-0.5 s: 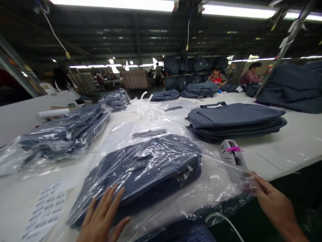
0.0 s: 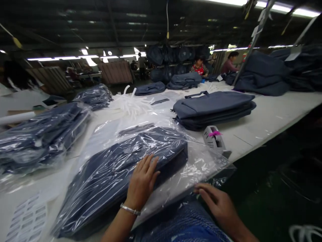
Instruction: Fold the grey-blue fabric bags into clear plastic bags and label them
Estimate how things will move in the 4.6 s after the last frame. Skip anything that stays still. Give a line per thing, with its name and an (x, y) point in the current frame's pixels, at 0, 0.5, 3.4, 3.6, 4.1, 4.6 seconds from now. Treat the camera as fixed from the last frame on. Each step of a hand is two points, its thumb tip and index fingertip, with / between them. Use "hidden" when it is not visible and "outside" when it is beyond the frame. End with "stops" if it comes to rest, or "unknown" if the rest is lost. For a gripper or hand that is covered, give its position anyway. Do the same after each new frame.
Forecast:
grey-blue fabric bag in clear plastic bag: (130, 175) (128, 173) (151, 166) (148, 164) (151, 165) (157, 153)
left hand: (157, 173)/(160, 159) (174, 174)/(180, 163) (71, 229)/(64, 208) (120, 197)/(126, 179) (128, 207)/(134, 190) (129, 192)/(131, 182)
right hand: (202, 187)/(198, 184) (189, 175)/(191, 175) (200, 173)/(197, 165) (184, 172)/(175, 161) (178, 180)/(171, 168) (115, 178)/(108, 180)

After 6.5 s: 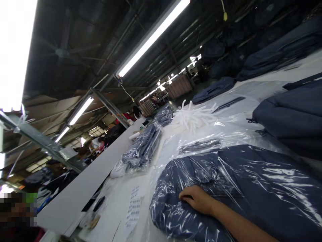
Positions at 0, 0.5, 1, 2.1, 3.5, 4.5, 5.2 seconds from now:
grey-blue fabric bag in clear plastic bag: (234, 192) (239, 196) (245, 199) (209, 210) (210, 200) (216, 199) (210, 192)
right hand: (184, 198)/(181, 203) (184, 197)/(179, 201) (180, 202)/(171, 183) unknown

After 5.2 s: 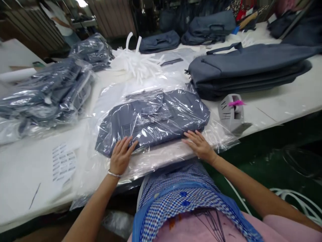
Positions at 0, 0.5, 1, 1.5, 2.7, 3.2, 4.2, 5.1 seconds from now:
left hand: (127, 150)/(136, 141) (141, 163)/(140, 157) (146, 171)/(138, 168) (157, 178)/(148, 159) (141, 164)/(145, 158) (131, 166)/(138, 163) (133, 134)/(128, 144) (162, 140)/(162, 139)
right hand: (192, 144)/(183, 139) (191, 157)/(183, 155) (186, 135)/(181, 136) (192, 149)/(185, 149) (186, 147)/(181, 144) (195, 143)/(189, 145) (175, 122)/(184, 127) (174, 124)/(183, 128)

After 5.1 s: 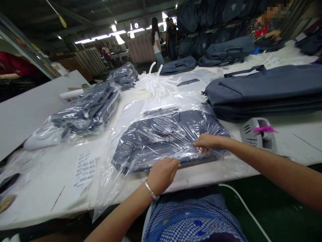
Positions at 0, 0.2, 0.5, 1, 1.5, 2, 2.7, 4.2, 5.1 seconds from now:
grey-blue fabric bag in clear plastic bag: (170, 140) (170, 141) (165, 142) (163, 143) (163, 143) (160, 142) (159, 144) (154, 142) (154, 140)
left hand: (176, 162)/(176, 161) (180, 158)/(180, 150) (181, 156)/(179, 148) (180, 156)/(179, 148) (179, 157)/(178, 148) (178, 156)/(178, 147) stops
right hand: (189, 145)/(199, 150) (189, 145)/(199, 150) (199, 142)/(199, 145) (234, 162)/(227, 153) (233, 148)/(228, 148) (232, 133)/(236, 140) (216, 149)/(208, 139) (299, 157)/(293, 155) (275, 164)/(269, 163)

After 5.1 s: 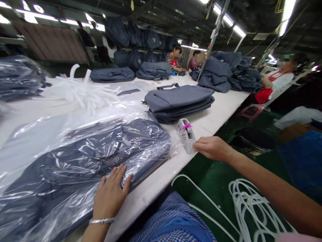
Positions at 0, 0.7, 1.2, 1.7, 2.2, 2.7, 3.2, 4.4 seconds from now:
grey-blue fabric bag in clear plastic bag: (91, 171) (92, 176) (95, 174) (117, 163) (121, 162) (125, 159) (124, 156) (126, 156)
left hand: (129, 178)/(125, 166) (131, 178)/(127, 166) (131, 177)/(127, 166) (133, 174)/(129, 164) outside outside outside outside/(2, 217)
right hand: (196, 149)/(194, 150) (158, 145)/(160, 141) (156, 138)/(160, 133) (137, 167)/(131, 154) stops

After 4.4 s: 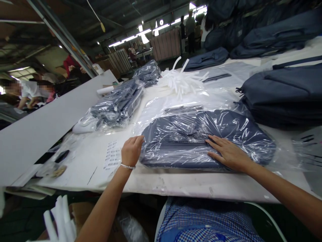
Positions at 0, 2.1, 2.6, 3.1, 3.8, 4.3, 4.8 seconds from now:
grey-blue fabric bag in clear plastic bag: (202, 140) (178, 142) (180, 142) (183, 142) (193, 140) (190, 141) (197, 140)
left hand: (144, 143)/(145, 140) (155, 152)/(157, 151) unknown

